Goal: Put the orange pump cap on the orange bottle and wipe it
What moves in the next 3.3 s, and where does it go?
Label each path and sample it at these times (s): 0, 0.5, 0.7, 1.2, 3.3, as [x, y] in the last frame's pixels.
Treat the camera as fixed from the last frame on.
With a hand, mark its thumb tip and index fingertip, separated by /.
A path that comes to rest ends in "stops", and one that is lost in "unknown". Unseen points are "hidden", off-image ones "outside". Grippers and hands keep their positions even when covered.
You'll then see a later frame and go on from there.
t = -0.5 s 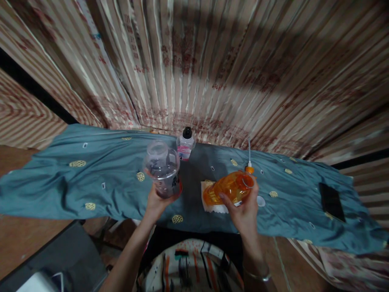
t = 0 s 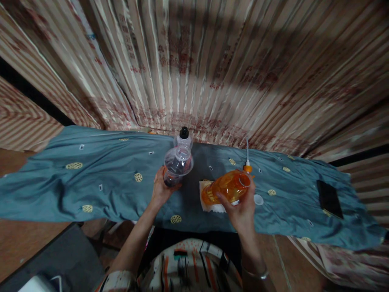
orange bottle: [227, 188] [227, 187] [227, 186] [219, 185] [221, 185]
orange pump cap with tube: [247, 165] [247, 165] [247, 165] [247, 165] outside
right hand: [217, 191]/[241, 173] [216, 189]/[239, 170] [214, 190]/[239, 169] [226, 201]/[253, 173] unknown

